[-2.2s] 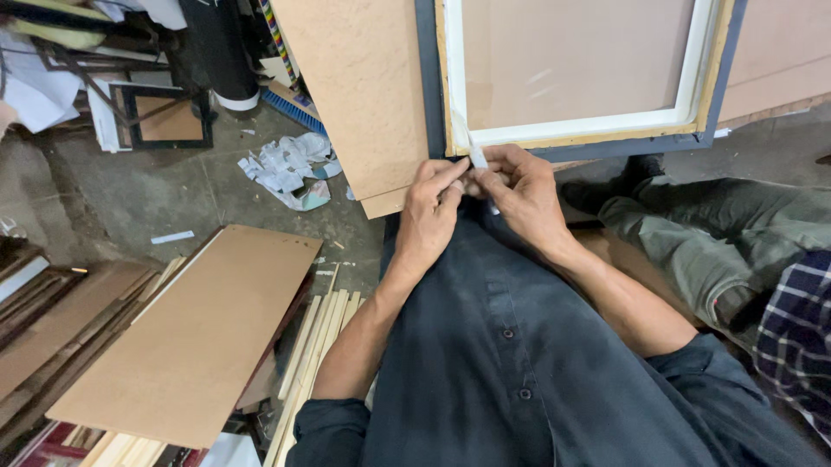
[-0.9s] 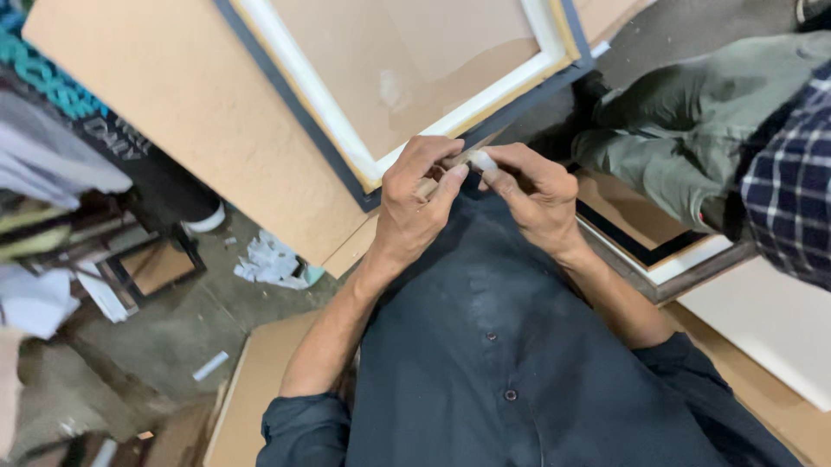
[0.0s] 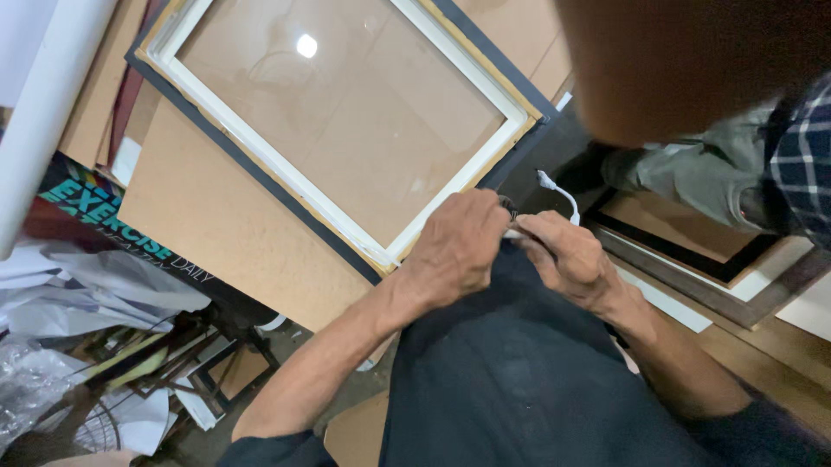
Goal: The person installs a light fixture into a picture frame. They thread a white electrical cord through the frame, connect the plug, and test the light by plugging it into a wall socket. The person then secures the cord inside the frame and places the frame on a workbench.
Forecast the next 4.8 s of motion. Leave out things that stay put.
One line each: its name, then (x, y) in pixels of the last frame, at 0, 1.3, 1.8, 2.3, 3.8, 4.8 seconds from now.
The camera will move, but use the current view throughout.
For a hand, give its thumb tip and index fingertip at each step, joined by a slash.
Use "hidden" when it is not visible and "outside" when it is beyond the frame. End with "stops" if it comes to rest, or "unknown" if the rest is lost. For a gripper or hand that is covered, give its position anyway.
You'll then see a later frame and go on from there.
white power cord with plug: (552, 208) (534, 210) (522, 219) (565, 245) (576, 216) (561, 231)
strip of clear tape: hidden (508, 199) (502, 197) hidden (549, 206) hidden
left hand: (495, 238)/(496, 229) (496, 217)/(489, 186) (495, 226)/(488, 202) (510, 273)/(490, 235) (555, 224)/(544, 211) (540, 243)/(539, 240)
right hand: (525, 241)/(524, 219) (539, 218)/(566, 193) (530, 229)/(528, 208) (525, 265)/(538, 249) (585, 225)/(577, 202) (569, 229)/(562, 212)

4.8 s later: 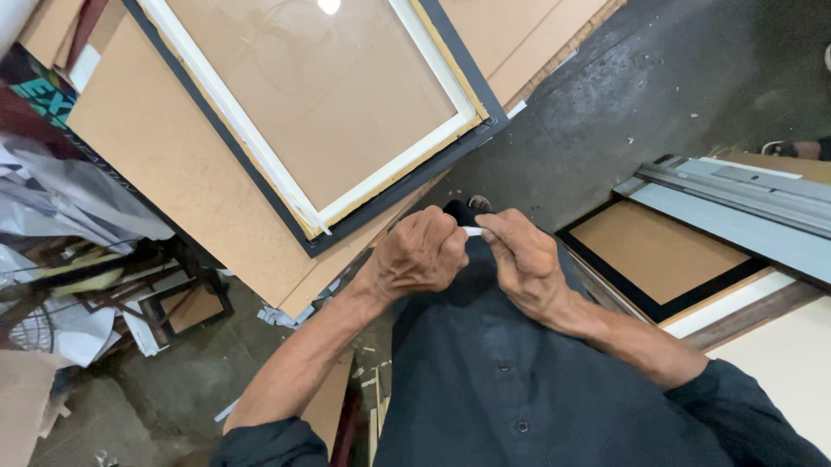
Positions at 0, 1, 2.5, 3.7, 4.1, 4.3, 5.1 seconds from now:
white power cord with plug: (478, 232) (496, 199) (510, 199) (469, 230) (428, 270) (423, 280) (345, 292)
strip of clear tape: hidden hidden (131, 269) hidden (319, 330) (216, 339) (279, 303)
left hand: (458, 239)/(453, 235) (488, 210)/(481, 202) (181, 363)/(151, 365) (346, 385)/(345, 383) (278, 360)/(271, 374) (193, 344)/(189, 353) (237, 282)/(232, 283)
right hand: (487, 232)/(481, 214) (507, 201)/(495, 191) (518, 211)/(514, 195) (489, 245)/(481, 239) (440, 276)/(426, 257) (434, 287)/(423, 271) (347, 302)/(346, 292)

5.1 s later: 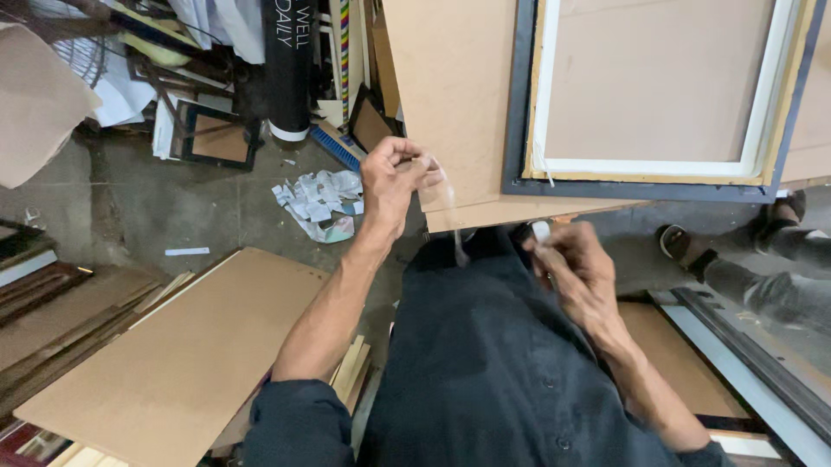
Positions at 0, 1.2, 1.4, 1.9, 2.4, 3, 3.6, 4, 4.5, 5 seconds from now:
white power cord with plug: (541, 233) (479, 190) (506, 253) (600, 235) (598, 235) (598, 261) (588, 262) (615, 270) (582, 251) (552, 223)
strip of clear tape: (449, 201) (414, 177) (321, 159) hidden hidden hidden hidden hidden hidden hidden
left hand: (428, 157)/(422, 155) (399, 218)/(406, 212) (315, 186)/(307, 174) (318, 227)/(314, 240) (327, 192)/(319, 174) (539, 191)/(571, 174) (589, 255)/(622, 232) (609, 276)/(635, 263) (528, 169)/(559, 154) (541, 184)/(560, 178)
right hand: (538, 242)/(542, 234) (461, 207)/(462, 204) (521, 254)/(508, 229) (603, 247)/(598, 231) (608, 245)/(605, 228) (599, 268)/(598, 253) (590, 269)/(584, 250) (609, 282)/(601, 260) (585, 262)/(586, 240) (555, 229)/(553, 219)

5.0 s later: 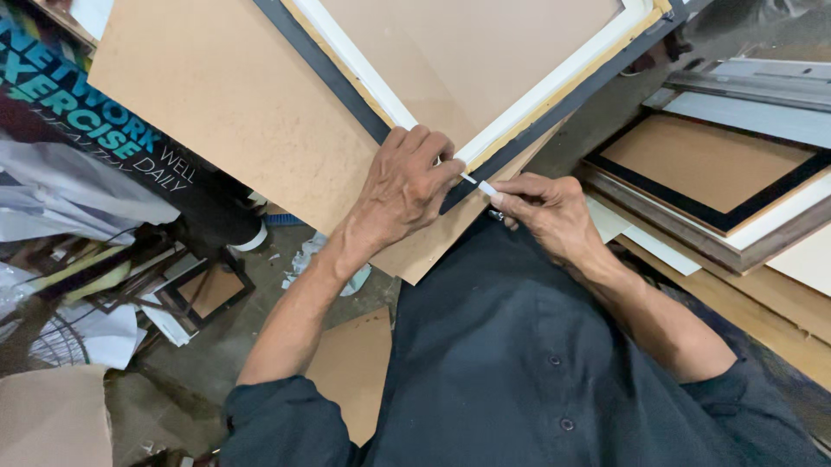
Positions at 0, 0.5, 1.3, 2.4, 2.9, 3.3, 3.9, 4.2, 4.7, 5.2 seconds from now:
white power cord with plug: (491, 195) (491, 188) (492, 182) (491, 174) (489, 173) (487, 177) (478, 170) (470, 168) (466, 166) (506, 164)
left hand: (449, 182)/(459, 167) (463, 177)/(465, 174) (464, 176)/(469, 168) (456, 181)/(467, 162) (465, 168)/(468, 165) (459, 170)/(465, 168) (411, 188)/(388, 158) (463, 198)/(428, 158) (476, 189)/(465, 161) (466, 184)/(466, 167)
right hand: (498, 200)/(489, 189) (495, 192)/(489, 183) (499, 186)/(493, 183) (506, 182)/(501, 172) (502, 177)/(497, 175) (498, 180)/(488, 172) (492, 173)/(485, 165) (487, 171)/(481, 167) (482, 169)/(477, 163) (524, 157)/(505, 179)

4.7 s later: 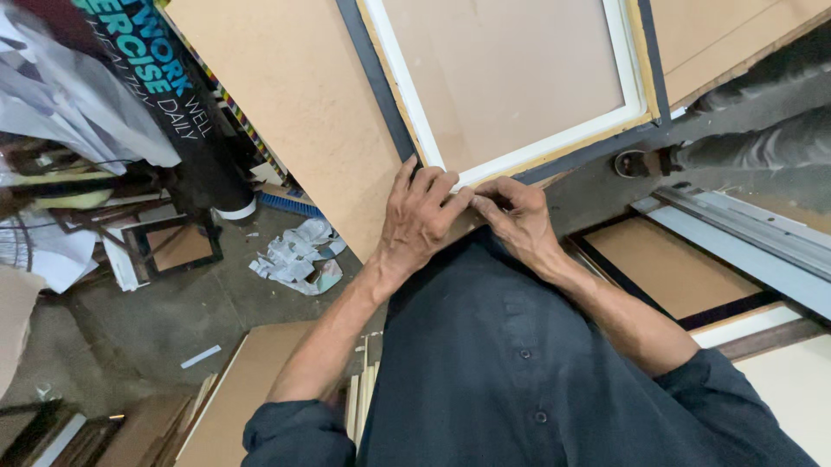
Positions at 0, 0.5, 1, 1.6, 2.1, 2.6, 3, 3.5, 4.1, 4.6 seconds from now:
dark picture frame with glass and white inner border: (504, 58) (504, 58) (504, 58) (504, 58) (500, 40) (497, 23) (491, 14) (476, 11) (58, 255) hidden
white power cord with plug: (465, 191) (499, 206) (510, 202) (599, 147) (554, 136) (537, 123) (528, 111) (545, 111) (204, 306) outside
left hand: (467, 213)/(465, 185) (459, 205)/(464, 191) (457, 201)/(462, 187) (459, 195)/(459, 184) (453, 189)/(449, 175) (455, 176)/(441, 167) (448, 178)/(438, 169) (453, 177)/(442, 165) outside outside
right hand: (477, 199)/(475, 193) (516, 209)/(494, 223) (514, 209)/(501, 199) (668, 158)/(682, 143) (627, 80)/(651, 39) (620, 64)/(623, 58) (617, 62)/(619, 62) (644, 64)/(642, 42) (362, 207)/(358, 188) outside

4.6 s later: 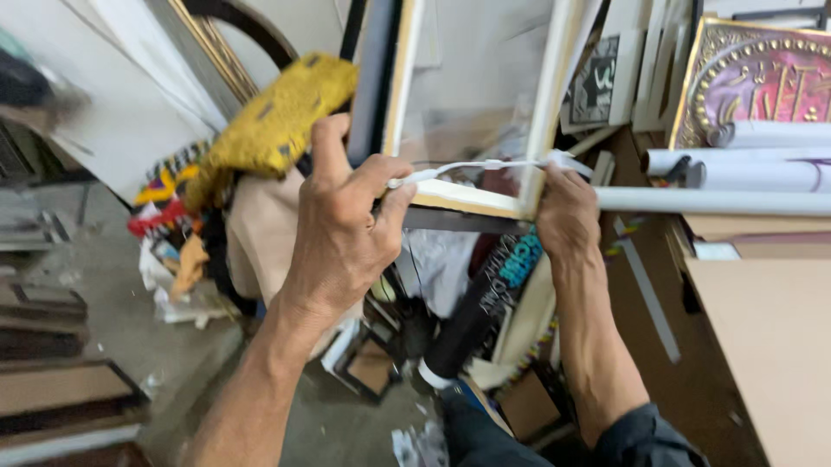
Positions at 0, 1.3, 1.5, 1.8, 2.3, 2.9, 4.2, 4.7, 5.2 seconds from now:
dark picture frame with glass and white inner border: (470, 78) outside outside outside outside outside outside outside outside
white power cord with plug: (491, 163) outside outside outside outside outside outside outside outside
left hand: (409, 188)/(402, 171) outside outside outside outside outside outside outside outside
right hand: (556, 165)/(544, 162) outside outside outside outside outside outside outside outside

